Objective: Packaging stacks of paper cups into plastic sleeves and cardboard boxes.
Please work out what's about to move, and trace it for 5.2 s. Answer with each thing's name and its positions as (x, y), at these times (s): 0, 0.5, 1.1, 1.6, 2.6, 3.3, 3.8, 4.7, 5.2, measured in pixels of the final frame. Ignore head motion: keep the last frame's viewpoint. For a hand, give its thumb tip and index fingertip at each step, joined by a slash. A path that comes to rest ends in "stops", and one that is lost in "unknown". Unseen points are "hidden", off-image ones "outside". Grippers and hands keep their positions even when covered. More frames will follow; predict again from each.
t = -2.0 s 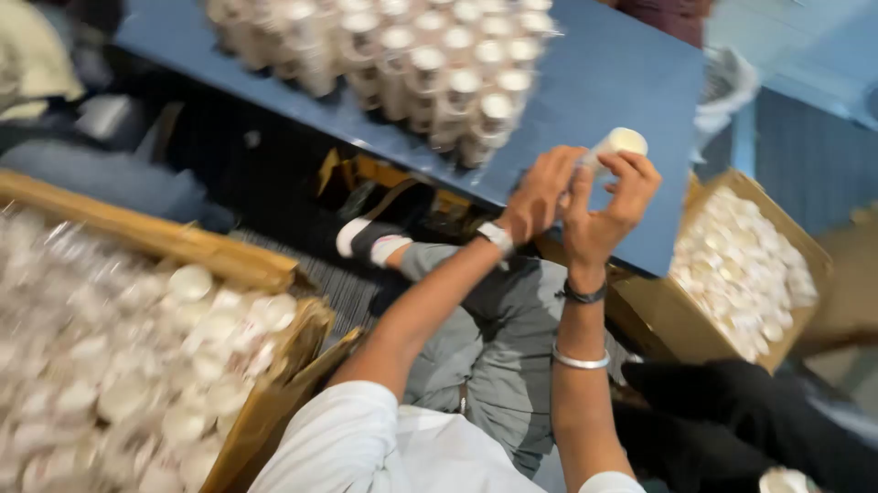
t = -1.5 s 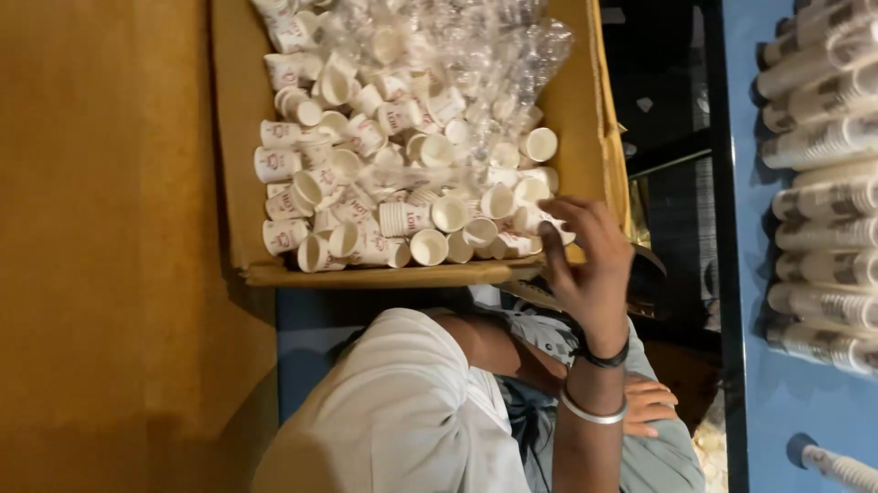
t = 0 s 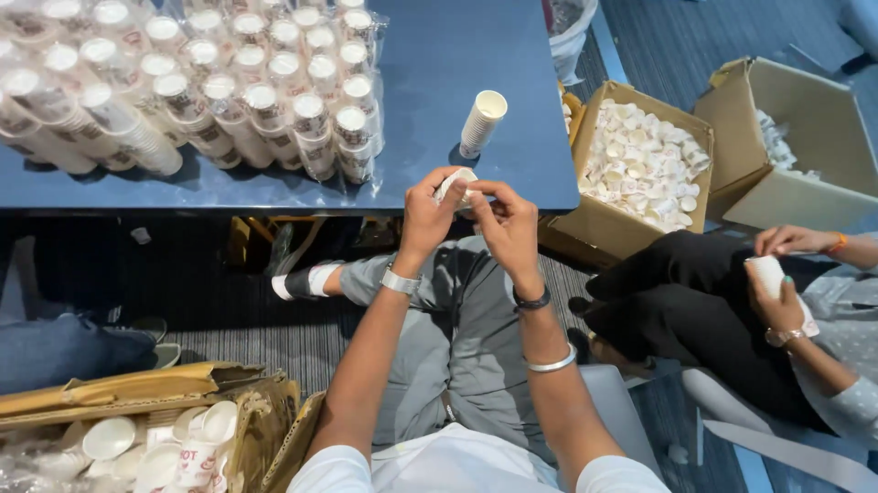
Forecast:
short stack of printed paper cups: (457, 189) (445, 160) (447, 162) (442, 166) stops
left hand: (466, 180)/(462, 173) (439, 140)/(453, 150) (436, 140)/(450, 158) (427, 141)/(453, 157) (414, 134)/(451, 160) (407, 136)/(447, 165) (403, 134)/(447, 160) (406, 135)/(447, 149) (404, 137)/(443, 143)
right hand: (475, 195)/(469, 185) (526, 102)/(529, 94) (458, 171)/(456, 165) (512, 119)/(509, 112) (505, 122)/(502, 115) (519, 103)/(518, 92) (454, 175)/(449, 163) (515, 102)/(512, 84) (456, 166)/(453, 156)

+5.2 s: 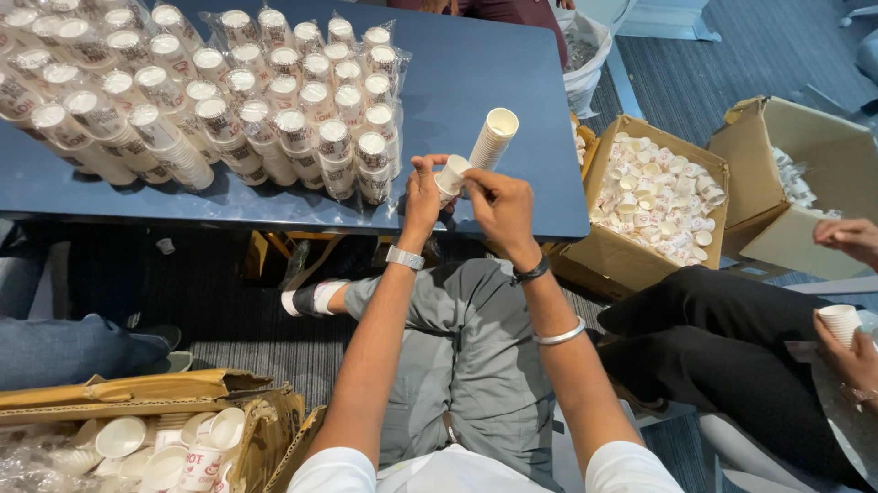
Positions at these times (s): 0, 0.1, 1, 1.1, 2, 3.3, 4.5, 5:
tall stack of white paper cups: (491, 141) (491, 141) (491, 141) (491, 141) (491, 141) (503, 237) (476, 268) (469, 271)
short stack of printed paper cups: (447, 185) (443, 190) (443, 190) (444, 191) (468, 158) hidden hidden hidden
clear plastic sleeve: hidden hidden hidden hidden hidden hidden outside (219, 366)
left hand: (416, 157)/(454, 162) (415, 157)/(454, 163) (414, 158)/(451, 161) (414, 158)/(451, 161) (432, 167)/(448, 154) (470, 182)/(461, 165) outside (237, 393)/(248, 383)
right hand: (466, 185)/(463, 175) (501, 149)/(499, 136) (512, 131)/(515, 109) (512, 137)/(511, 123) (482, 175)/(478, 165) (516, 238)/(493, 203) (530, 220)/(520, 182) (546, 275)/(523, 227)

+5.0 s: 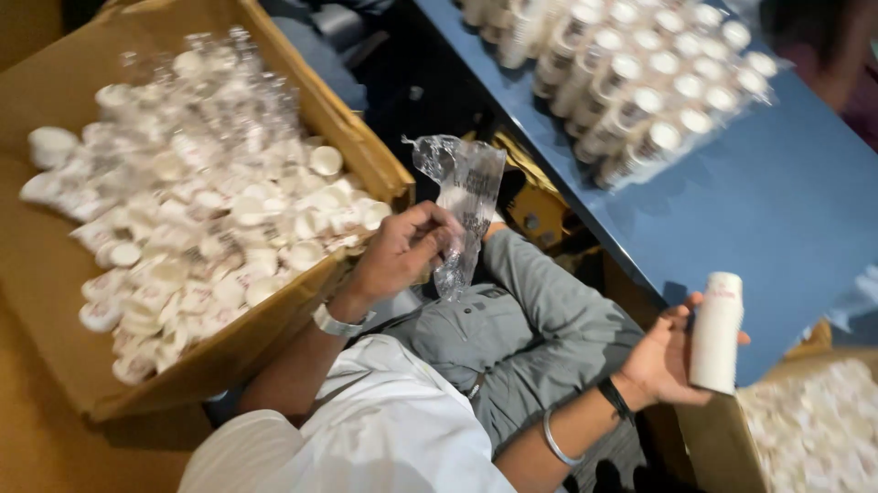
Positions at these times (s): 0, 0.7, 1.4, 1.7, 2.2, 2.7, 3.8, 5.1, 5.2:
tall stack of white paper cups: (716, 333) (772, 415) (746, 400) (774, 392) (771, 387) (738, 375) (724, 348) (738, 338) (736, 338)
clear plastic sleeve: (460, 205) (707, 281) (710, 280) (723, 293) (687, 285) (700, 282) (701, 302) (694, 318) (690, 320)
left hand: (450, 231)/(457, 233) (700, 259)/(745, 256) (669, 296)/(683, 287) (670, 306)/(699, 304) (670, 334)/(698, 335) (692, 353)/(707, 350) (688, 371)/(697, 367) (654, 333)/(652, 328) (656, 343)/(653, 338)
right hand: (703, 411)/(724, 359) (720, 451)/(737, 412) (683, 438)/(675, 391) (688, 437)/(674, 370) (692, 422)/(703, 373) (672, 404)/(693, 368) (655, 367)/(680, 361) (646, 362)/(682, 361) (643, 360)/(672, 362)

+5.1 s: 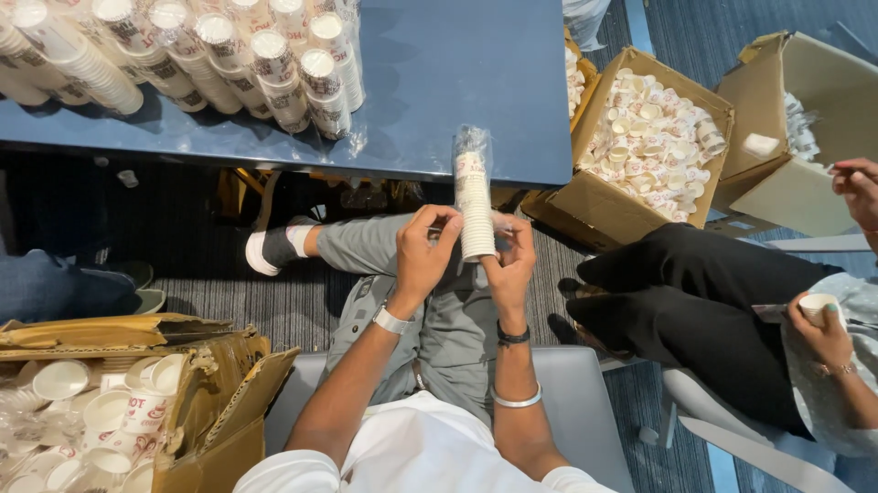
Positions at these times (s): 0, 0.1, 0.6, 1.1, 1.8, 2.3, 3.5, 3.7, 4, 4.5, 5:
tall stack of white paper cups: (473, 205) (472, 207) (466, 198) (460, 189) (461, 186) (498, 219) (416, 262) (426, 245) (422, 141) (367, 83) (365, 98)
clear plastic sleeve: (472, 178) (471, 182) (465, 195) (460, 189) (458, 193) (498, 223) (416, 262) (426, 245) (422, 141) (367, 83) (365, 98)
left hand: (458, 219)/(455, 216) (465, 227)/(461, 223) (481, 265)/(479, 261) (468, 242)/(450, 231) (434, 222)/(426, 219) (403, 242)/(384, 227) (406, 214)/(424, 219) (399, 202)/(409, 232) (370, 200)/(388, 194) (376, 272)/(379, 268) (33, 480)/(7, 465)
right hand: (477, 242)/(496, 215) (476, 241)/(492, 222) (490, 234)/(504, 226) (491, 229)/(489, 223) (482, 238)/(482, 219) (462, 222)/(487, 190) (446, 245)/(430, 216) (400, 251)/(412, 201) (397, 154)/(420, 124) (364, 131)/(383, 90) (372, 135)/(390, 91)

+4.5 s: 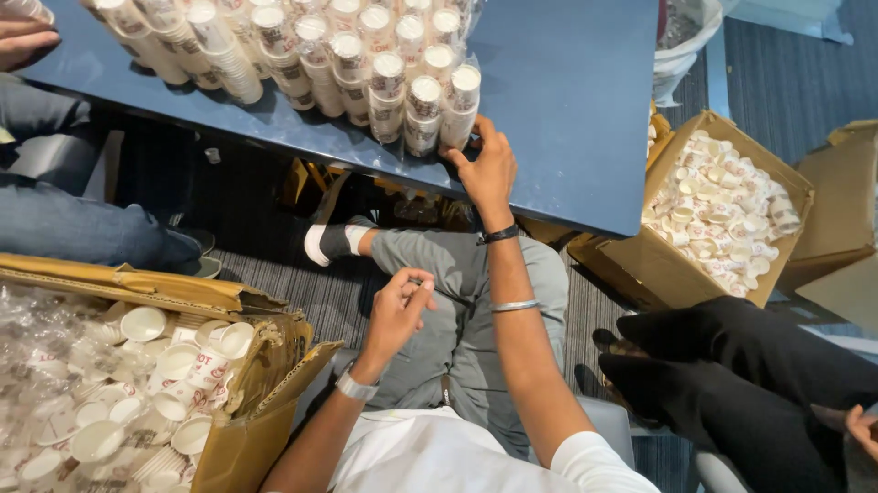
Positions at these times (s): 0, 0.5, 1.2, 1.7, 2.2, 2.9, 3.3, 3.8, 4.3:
tall stack of white paper cups: (460, 110) (419, 156) stops
clear plastic sleeve: (460, 110) (419, 156) stops
left hand: (429, 285)/(431, 281) (109, 412)/(88, 394) outside outside (188, 408)/(134, 403) (62, 436)/(75, 426) (47, 459)/outside (103, 399)/(13, 419) (94, 427)/(63, 439)
right hand: (443, 151)/(470, 117) (449, 156)/(475, 119) (495, 152)/(505, 133) (497, 150)/(503, 132) (485, 156)/(489, 138) (479, 166)/(483, 150) (480, 164)/(483, 151) (473, 156)/(478, 145) (471, 154)/(476, 143)

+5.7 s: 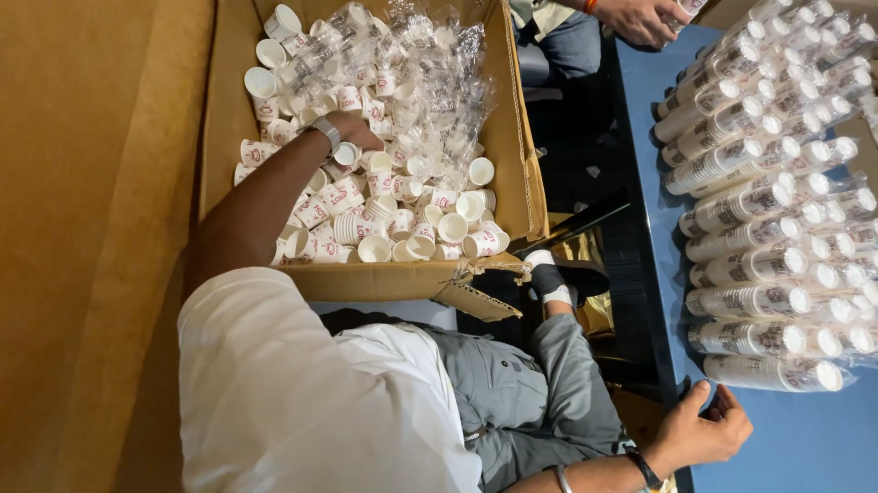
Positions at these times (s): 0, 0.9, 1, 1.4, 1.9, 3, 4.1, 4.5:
bunch of printed paper cups: hidden hidden hidden (376, 158) (387, 148) (624, 343) (770, 449) (778, 453)
left hand: (383, 151)/(363, 143) (351, 143)/(349, 130) (349, 154)/(349, 138) (371, 180)/(361, 155) (373, 179)/(365, 157) (642, 303)/(666, 311) (786, 439)/(793, 427) (793, 443)/(800, 434)
right hand: (699, 391)/(713, 395) (701, 399)/(720, 399) (701, 397)/(718, 399) (700, 396)/(716, 396) (698, 398)/(716, 398) (764, 458)/(759, 457) (828, 406)/(870, 449) (795, 400)/(850, 412)

